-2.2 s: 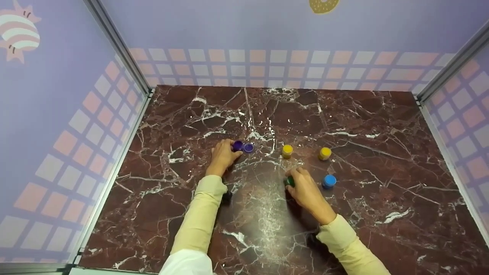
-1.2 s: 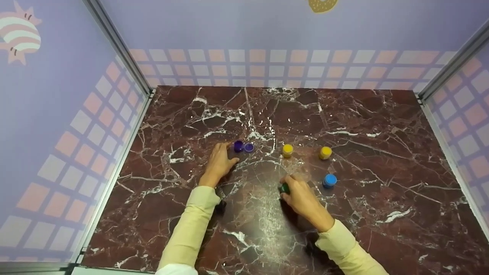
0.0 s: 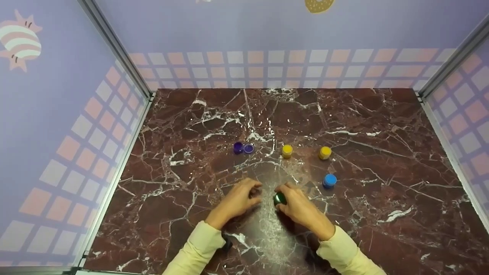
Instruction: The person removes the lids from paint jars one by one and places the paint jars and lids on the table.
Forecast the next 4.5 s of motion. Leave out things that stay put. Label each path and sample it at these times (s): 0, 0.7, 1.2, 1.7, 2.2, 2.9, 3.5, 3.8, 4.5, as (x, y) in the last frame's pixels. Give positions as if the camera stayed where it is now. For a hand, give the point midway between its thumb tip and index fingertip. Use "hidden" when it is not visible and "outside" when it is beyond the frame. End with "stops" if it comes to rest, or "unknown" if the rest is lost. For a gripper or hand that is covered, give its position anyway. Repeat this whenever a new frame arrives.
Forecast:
left hand: (258, 189) (269, 201) (273, 204) stops
right hand: (274, 195) (271, 199) (271, 202) (268, 203) (268, 203) (271, 207) (273, 190) (270, 198) (269, 202)

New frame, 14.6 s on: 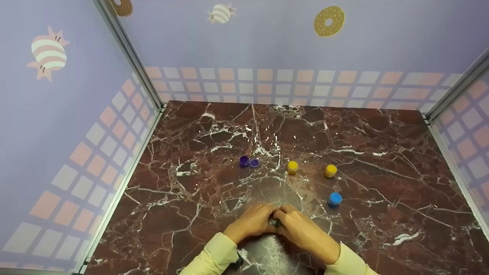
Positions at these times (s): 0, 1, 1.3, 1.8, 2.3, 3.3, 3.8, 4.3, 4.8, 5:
green paint jar: (275, 223) (281, 223) (280, 223) (270, 219) (258, 210) (242, 194) (241, 188) stops
green jar lid: (277, 222) (294, 211) (297, 211) (299, 211) (299, 210) (300, 210) (298, 210) (298, 206) (292, 198) (286, 194)
left hand: (277, 221) (277, 223) (276, 222) (267, 216) (254, 208) (241, 193) (238, 186) stops
right hand: (274, 219) (289, 207) (293, 205) (297, 204) (297, 205) (297, 207) (297, 207) (296, 204) (289, 195) (283, 192)

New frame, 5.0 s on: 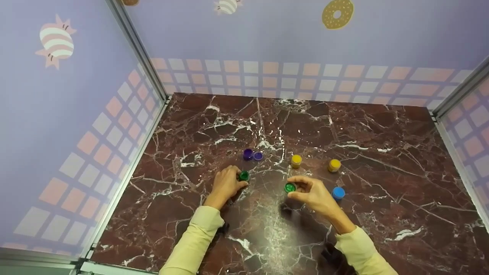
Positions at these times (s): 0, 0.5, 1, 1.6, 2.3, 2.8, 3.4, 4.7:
green jar lid: (290, 187) (280, 178) (267, 174) (260, 177) (255, 178) stops
right hand: (286, 185) (276, 176) (262, 172) (257, 174) (251, 176) (251, 176) (251, 173) (289, 152)

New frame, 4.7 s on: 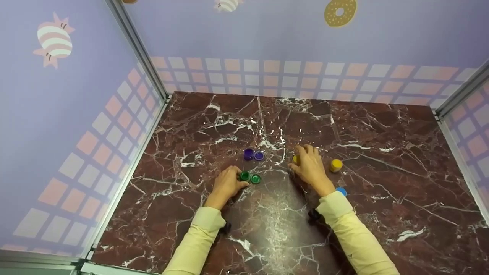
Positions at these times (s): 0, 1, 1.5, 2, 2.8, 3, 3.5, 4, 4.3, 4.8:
yellow paint jar: (296, 160) (295, 162) (296, 167) (295, 174) (291, 187) (291, 189) (288, 194) (284, 200) (281, 202) (279, 205)
left hand: (242, 176) (242, 176) (242, 176) (242, 176) (241, 176) (239, 177) (244, 188) (262, 199) (268, 201) (273, 205)
right hand: (290, 152) (292, 158) (292, 164) (291, 172) (286, 183) (285, 186) (283, 191) (281, 197) (278, 201) (275, 203)

